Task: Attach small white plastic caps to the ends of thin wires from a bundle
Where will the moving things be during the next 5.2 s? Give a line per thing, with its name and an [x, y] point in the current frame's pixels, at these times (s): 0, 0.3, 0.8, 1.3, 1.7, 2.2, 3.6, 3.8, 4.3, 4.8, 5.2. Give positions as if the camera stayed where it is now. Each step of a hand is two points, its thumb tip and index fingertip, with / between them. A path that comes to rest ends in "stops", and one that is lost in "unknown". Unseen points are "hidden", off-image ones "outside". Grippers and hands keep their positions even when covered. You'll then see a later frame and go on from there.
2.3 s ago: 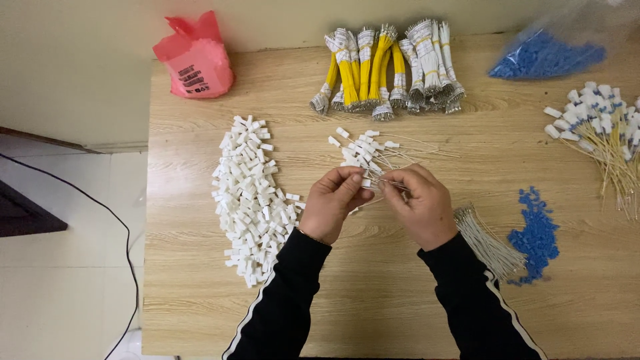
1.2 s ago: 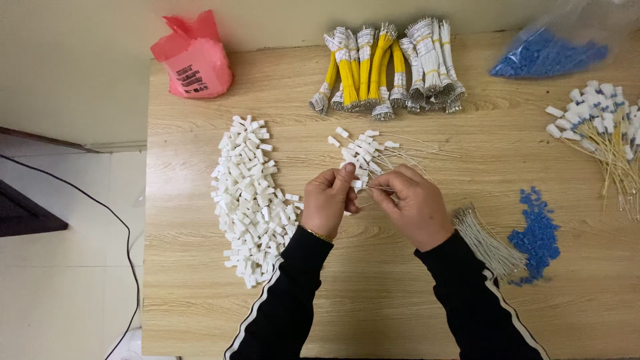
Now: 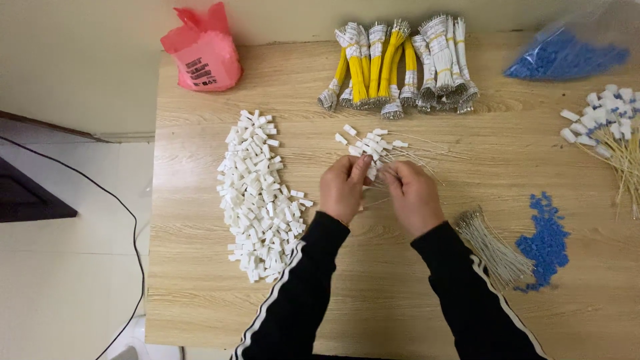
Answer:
few thin white wires: [388, 173] [392, 158] [396, 177] [390, 187] [396, 190] [395, 185] [400, 187] [400, 185] [400, 184] [432, 162] [418, 182]
small white plastic cap: hidden hidden hidden hidden hidden [370, 178] [381, 186] [381, 185] [379, 183] [373, 166] [338, 157]
left hand: [369, 157]/[369, 169] [300, 193]/[303, 184] [302, 191]/[307, 180] [378, 195]/[377, 182] [376, 184]/[376, 180] [364, 184]/[366, 170] [374, 187]/[376, 178] [374, 188]/[377, 178] [372, 186]/[375, 177] [368, 171]/[369, 164] [305, 206]/[303, 188]
right hand: [385, 175]/[384, 172] [388, 166]/[384, 161] [402, 182]/[401, 182] [393, 189]/[392, 187] [389, 191]/[390, 186] [394, 187]/[393, 184] [394, 188]/[393, 184] [393, 185]/[391, 184] [392, 183]/[391, 184] [433, 172]/[433, 162] [419, 184]/[422, 176]

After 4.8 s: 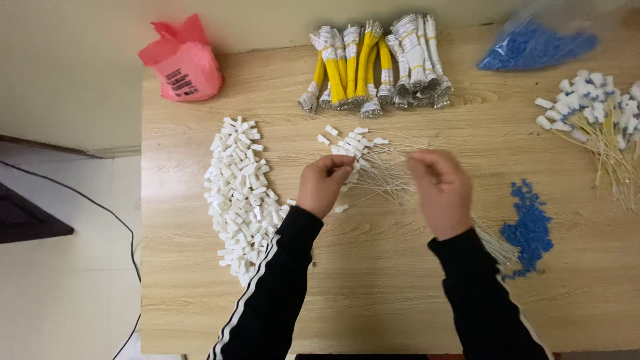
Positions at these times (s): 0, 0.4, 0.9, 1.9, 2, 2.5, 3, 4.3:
few thin white wires: [408, 156] [397, 176] [381, 181] [378, 177] [378, 178] [377, 177] [373, 179] hidden
small white plastic cap: [355, 164] [319, 158] stops
small white plastic cap: hidden hidden [324, 180] [365, 176] [366, 176] [365, 175] [362, 177] hidden
left hand: [351, 169]/[352, 162] [293, 208]/[290, 190] [325, 186]/[319, 176] [357, 174]/[353, 171] [357, 175]/[353, 171] [357, 174]/[353, 171] [355, 176]/[350, 172] [443, 261]/[457, 239]
right hand: [410, 166]/[409, 156] [398, 179]/[400, 170] [386, 181]/[382, 185] [379, 181]/[381, 179] [379, 180]/[380, 179] [380, 179]/[381, 180] [374, 181]/[375, 182] [467, 222]/[475, 219]

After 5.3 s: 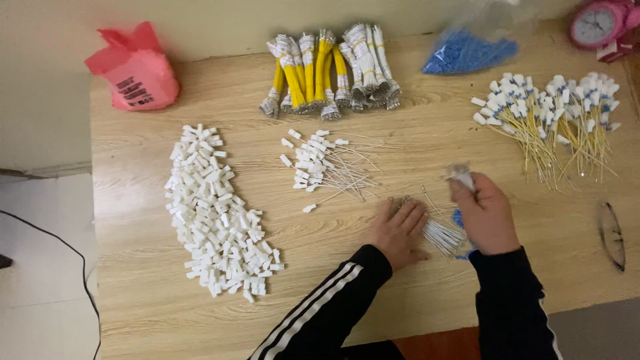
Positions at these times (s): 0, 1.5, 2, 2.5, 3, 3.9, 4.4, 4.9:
bunch of thin white wires: [463, 181] [349, 192] [348, 192] [348, 188] [347, 191] [367, 173] [364, 172] [359, 178]
small white plastic cap: hidden [300, 191] [317, 183] [319, 191] [320, 192] [320, 180] hidden hidden
left hand: [427, 260]/[426, 215] [293, 195]/[297, 180] [305, 185]/[308, 177] [307, 188]/[311, 183] [317, 192]/[317, 190] [316, 175]/[314, 176] [346, 174]/[341, 166] [334, 178]/[336, 182]
right hand: [458, 184]/[455, 186] [342, 197]/[340, 198] [339, 197]/[343, 196] [337, 196]/[344, 191] [337, 198]/[342, 192] [355, 171]/[352, 185] [360, 172]/[354, 185] [355, 181]/[352, 196]

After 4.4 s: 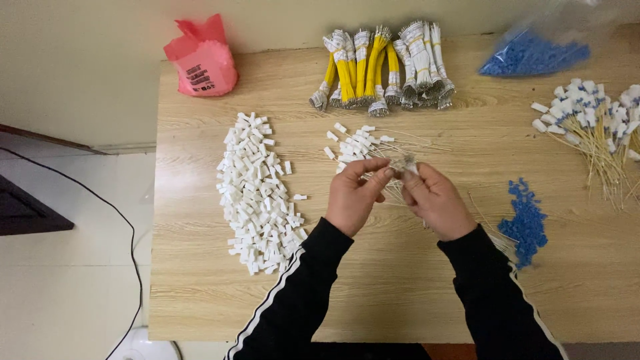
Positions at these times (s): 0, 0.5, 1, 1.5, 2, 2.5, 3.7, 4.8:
bunch of thin white wires: [409, 170] [403, 176] [394, 181] [403, 183] [402, 184] [403, 187] [441, 158] [392, 180]
small white plastic cap: hidden hidden hidden hidden [364, 188] [365, 186] [360, 174] hidden
left hand: [390, 171]/[386, 162] [377, 173]/[379, 177] [370, 185]/[372, 183] [302, 201]/[296, 195] [365, 196]/[358, 184] [358, 191]/[357, 183] [357, 176]/[354, 169] [370, 185]/[372, 179]
right hand: [405, 170]/[397, 182] [398, 179]/[394, 194] [391, 187]/[400, 197] [391, 187]/[395, 196] [388, 189]/[392, 197] [393, 192]/[395, 197] [426, 158]/[417, 165] [390, 184]/[394, 193]

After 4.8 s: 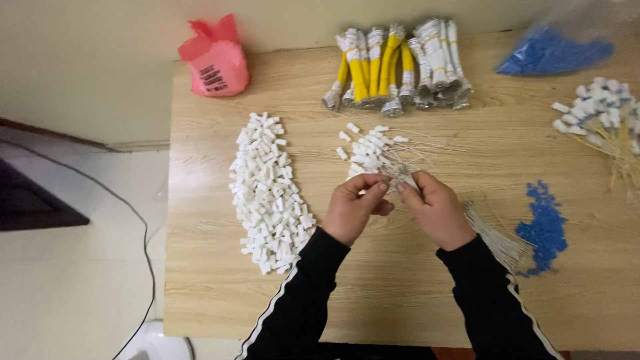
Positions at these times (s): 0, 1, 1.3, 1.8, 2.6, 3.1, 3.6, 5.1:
bunch of thin white wires: [407, 181] [404, 184] [405, 187] [400, 183] [467, 156] [437, 163] [421, 179] [407, 183]
small white plastic cap: hidden [369, 185] [370, 187] [370, 184] [356, 191] [349, 195] [349, 195] hidden
left hand: [384, 186]/[386, 180] [373, 192]/[368, 170] [375, 195]/[371, 170] [376, 191]/[373, 167] [358, 176]/[363, 164] [306, 182]/[303, 163] [330, 178]/[331, 167] [363, 177]/[371, 171]
right hand: [405, 185]/[409, 194] [390, 187]/[396, 193] [389, 191]/[397, 190] [393, 189]/[392, 189] [454, 153]/[448, 152] [431, 163]/[428, 180] [405, 178]/[405, 182] [391, 179]/[395, 194]

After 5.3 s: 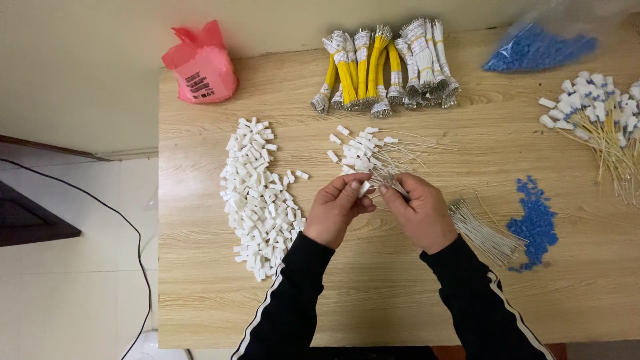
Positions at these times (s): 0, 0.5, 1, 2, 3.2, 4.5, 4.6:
small white plastic cap: [363, 188] [365, 188] [361, 189] [367, 187] [341, 198] hidden hidden
left hand: [358, 183]/[367, 177] [357, 181]/[369, 179] [353, 179]/[361, 183] [361, 178]/[367, 181] [305, 177]/[302, 173] [375, 192]/[379, 189] [369, 193]/[376, 185]
right hand: [383, 184]/[384, 190] [385, 188]/[387, 185] [378, 189]/[379, 191] [382, 197]/[385, 187] [397, 180]/[395, 192] [387, 193]/[391, 184] [391, 190]/[394, 182]

